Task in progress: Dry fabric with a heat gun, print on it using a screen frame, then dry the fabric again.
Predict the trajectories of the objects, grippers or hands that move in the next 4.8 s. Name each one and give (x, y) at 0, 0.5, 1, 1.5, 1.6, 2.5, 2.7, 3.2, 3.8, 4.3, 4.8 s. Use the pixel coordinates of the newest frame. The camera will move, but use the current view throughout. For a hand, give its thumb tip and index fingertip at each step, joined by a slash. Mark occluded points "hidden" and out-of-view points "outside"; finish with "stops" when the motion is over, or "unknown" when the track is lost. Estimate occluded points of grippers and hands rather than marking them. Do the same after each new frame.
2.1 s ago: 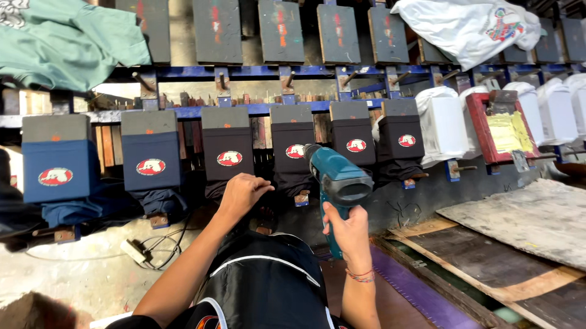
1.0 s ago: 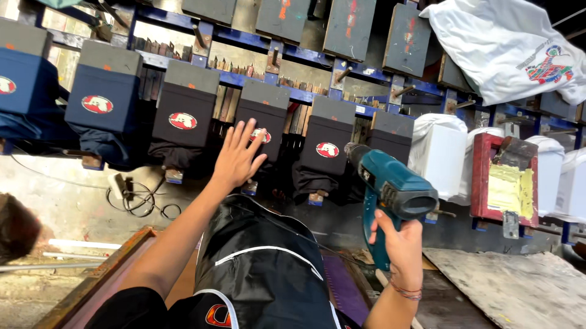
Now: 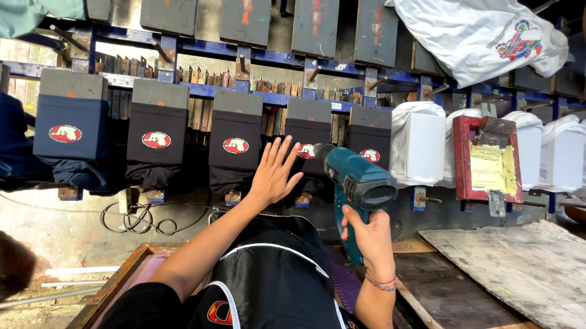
teal heat gun: (357, 179) (352, 176) (351, 178) (353, 181) (353, 180) (331, 175) (318, 170) (277, 167) (352, 177) (423, 183) (372, 178)
left hand: (302, 173)/(299, 144) (282, 171)/(285, 158) (280, 173)/(282, 172) (281, 183)/(285, 180) (284, 189)/(282, 185) (242, 163)/(236, 135) (245, 165)/(242, 141) (229, 166)/(216, 174) (238, 160)/(235, 139) (312, 168)/(310, 151) (299, 180)/(291, 193)
right hand: (343, 205)/(347, 230) (339, 203)/(338, 217) (338, 203)/(336, 216) (341, 209)/(340, 216) (340, 207)/(340, 211) (324, 204)/(323, 202) (314, 200)/(312, 195) (276, 197)/(278, 194) (339, 204)/(339, 220) (421, 212)/(426, 221) (372, 206)/(371, 210)

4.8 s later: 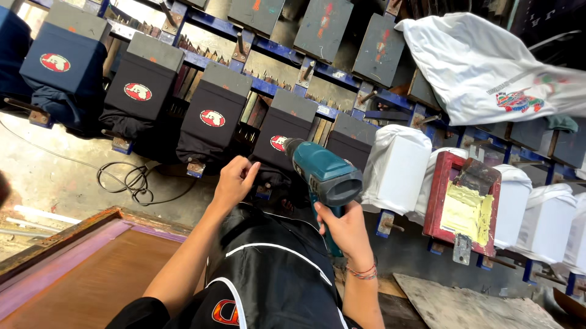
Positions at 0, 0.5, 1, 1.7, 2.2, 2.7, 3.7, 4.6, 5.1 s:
teal heat gun: (325, 175) (347, 173) (319, 171) (333, 171) (335, 177) (383, 203) (409, 201) (403, 201) (413, 196)
left hand: (260, 165)/(248, 176) (286, 162)/(286, 137) (260, 160)/(259, 158) (274, 158)/(271, 132) (259, 152)/(265, 137) (289, 159)/(289, 132) (350, 186)/(352, 161) (315, 178)/(322, 162) (345, 188)/(350, 169)
right hand: (317, 203)/(317, 208) (334, 198)/(331, 199) (312, 197)/(312, 194) (319, 197)/(320, 195) (323, 202)/(322, 216) (362, 223)/(359, 229) (396, 226)/(396, 219) (392, 227)/(391, 227) (401, 223)/(401, 216)

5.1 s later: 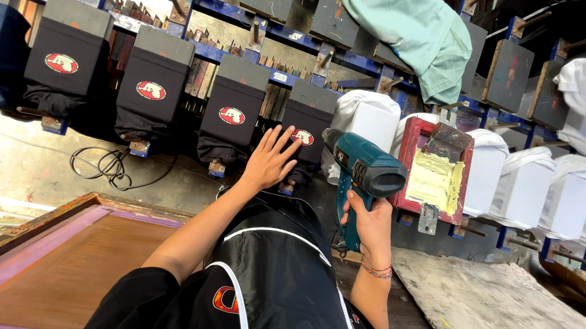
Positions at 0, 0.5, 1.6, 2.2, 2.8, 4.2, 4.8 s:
teal heat gun: (364, 165) (358, 163) (344, 170) (350, 171) (342, 174) (348, 182) (352, 184)
left hand: (297, 161)/(302, 140) (291, 152)/(288, 132) (258, 173)/(239, 188) (283, 193)/(274, 202) (287, 194)/(292, 199) (282, 174)/(283, 176) (280, 174)/(282, 175)
right hand: (351, 194)/(353, 187) (343, 190)/(345, 184) (331, 197)/(330, 208) (334, 203)/(333, 203) (329, 197)/(323, 194) (330, 203)/(329, 202) (335, 208)/(335, 200)

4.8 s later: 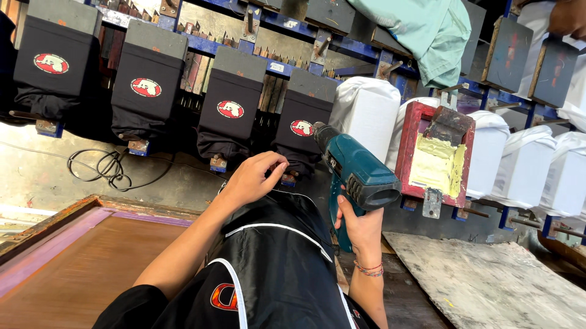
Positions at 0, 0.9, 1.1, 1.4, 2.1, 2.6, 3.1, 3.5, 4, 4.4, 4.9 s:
teal heat gun: (357, 172) (354, 171) (354, 169) (358, 171) (361, 169) (361, 169) (376, 168) (353, 164) (353, 170) (376, 176) (356, 167)
left hand: (285, 165)/(286, 166) (284, 163)/(285, 164) (283, 162)/(284, 163) (285, 157)/(287, 155) (300, 149)/(300, 121) (299, 150)/(296, 120) (302, 150)/(300, 119) (291, 165)/(293, 161) (287, 164)/(290, 159) (305, 146)/(306, 117) (285, 167)/(282, 147)
right hand: (341, 196)/(340, 189) (342, 193)/(336, 190) (339, 193)/(336, 189) (340, 198)/(341, 189) (338, 197)/(345, 186) (339, 200)/(345, 187) (351, 197)/(355, 188) (343, 191)/(337, 180) (340, 192)/(334, 193) (361, 197)/(356, 193) (345, 191)/(341, 186)

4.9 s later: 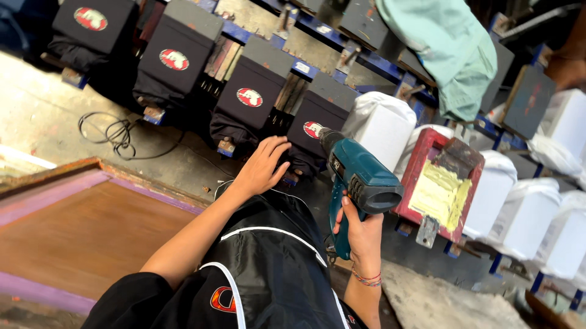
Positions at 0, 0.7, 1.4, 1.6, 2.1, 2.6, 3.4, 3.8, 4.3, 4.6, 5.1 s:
teal heat gun: (360, 176) (243, 127) outside outside outside outside outside outside outside outside outside
left hand: (289, 164)/(291, 144) (214, 196)/(219, 199) outside/(14, 195) outside outside outside outside outside outside outside outside
right hand: (345, 197)/(341, 192) (210, 173)/(212, 171) outside outside outside outside outside outside outside outside outside

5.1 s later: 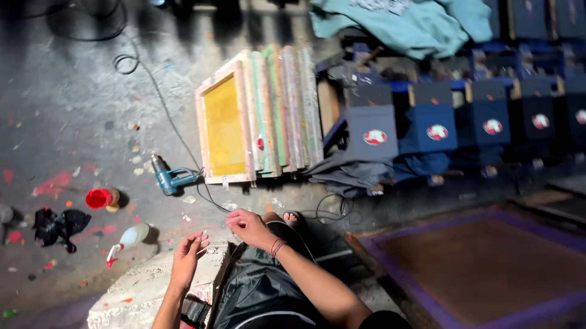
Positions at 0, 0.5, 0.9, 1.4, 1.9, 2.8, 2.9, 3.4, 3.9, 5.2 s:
small red screen frame with yellow ink: hidden hidden hidden hidden outside outside outside outside outside (539, 190)
left hand: (198, 239)/(203, 234) (409, 234)/(405, 230) (522, 250)/(513, 250) outside outside outside outside outside outside (499, 217)/(451, 211)
right hand: (230, 224)/(228, 219) (406, 231)/(402, 221) (534, 251)/(530, 244) outside outside outside outside outside outside (509, 159)/(482, 157)

